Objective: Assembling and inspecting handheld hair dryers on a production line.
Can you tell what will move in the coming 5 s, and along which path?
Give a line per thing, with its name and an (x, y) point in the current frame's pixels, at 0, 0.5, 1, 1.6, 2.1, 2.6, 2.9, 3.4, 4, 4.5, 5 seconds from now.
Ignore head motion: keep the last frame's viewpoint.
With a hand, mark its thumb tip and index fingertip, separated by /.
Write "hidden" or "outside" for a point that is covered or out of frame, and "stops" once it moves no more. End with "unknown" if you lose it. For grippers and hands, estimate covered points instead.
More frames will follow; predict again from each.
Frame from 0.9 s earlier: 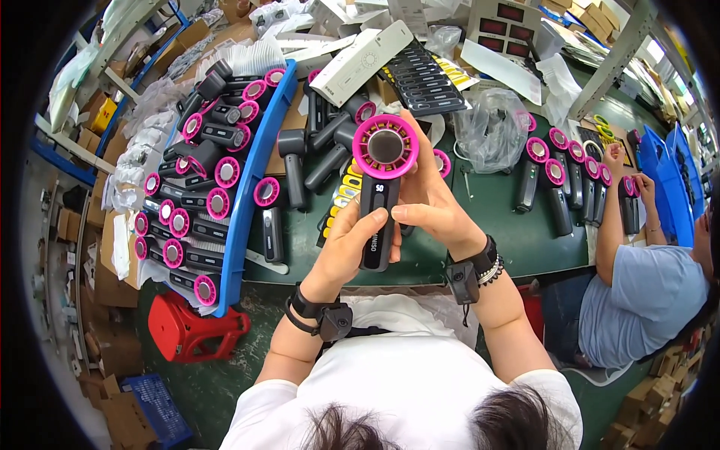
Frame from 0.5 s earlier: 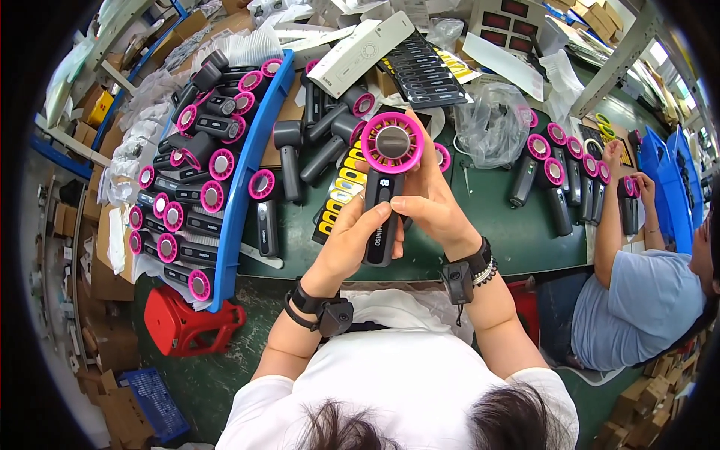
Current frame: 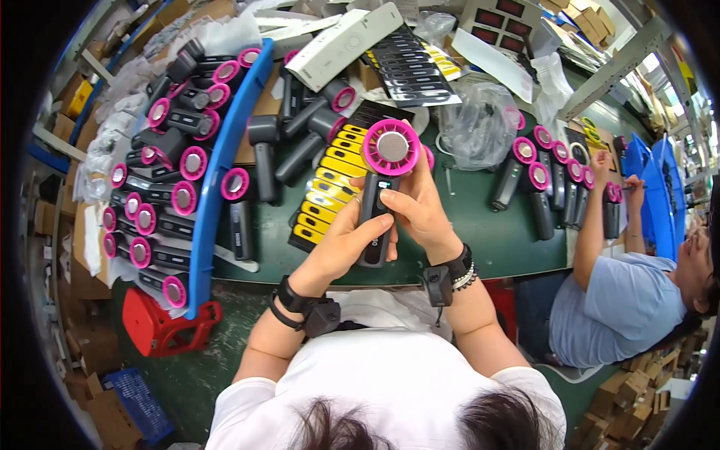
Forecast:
black hair dryer with pink ring: (384, 186) (452, 208) (434, 207) (435, 181) stops
yellow and black sticker sheet: (336, 178) (336, 178) (336, 178) (336, 178) (336, 178) (348, 176) (369, 179) (387, 176) (347, 142) (319, 140) (349, 177)
black hair dryer with pink ring: (513, 171) (513, 171) (513, 171) (513, 171) (513, 171) (513, 171) (513, 171) (513, 171) (513, 171) (513, 171) (480, 154)
left hand: (387, 216)/(389, 208) (406, 241)/(416, 218) (326, 178)/(336, 164) (314, 165)/(319, 147) (321, 159)/(310, 134) (324, 185)/(329, 161) (351, 155)/(360, 140) (395, 149)/(401, 144) (351, 96)/(345, 80) (306, 84)/(292, 65) (322, 108)/(305, 77)
right hand: (384, 193)/(402, 125) (466, 194)/(461, 178) (445, 196)/(437, 182) (448, 174)/(454, 162) (441, 192)/(464, 170) (388, 181)/(404, 137) (398, 182)/(417, 137) (442, 153)/(450, 124) (514, 165)/(535, 145) (515, 164)/(545, 143) (483, 197)/(503, 151)

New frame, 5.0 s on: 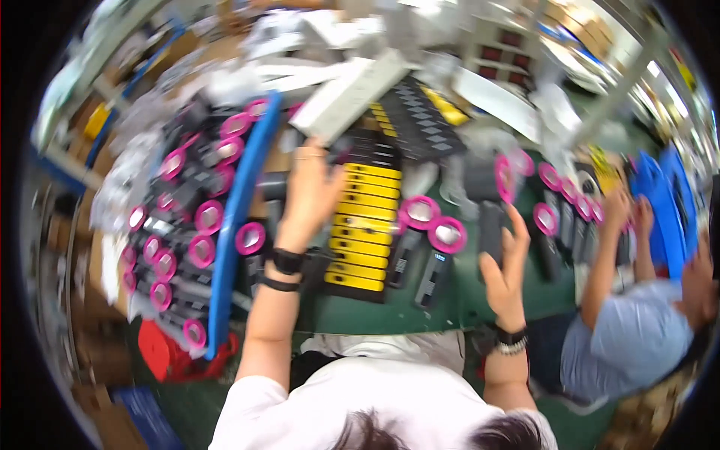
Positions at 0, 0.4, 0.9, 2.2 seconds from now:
black hair dryer with pink ring: (492, 208) (526, 259) (526, 269) (525, 275)
left hand: (340, 170)/(324, 139) (332, 370)/(330, 332) outside (143, 255)/(147, 246)
right hand: (487, 259)/(507, 213) (518, 284)/(543, 251) (514, 306)/(542, 274) (512, 301)/(536, 277)

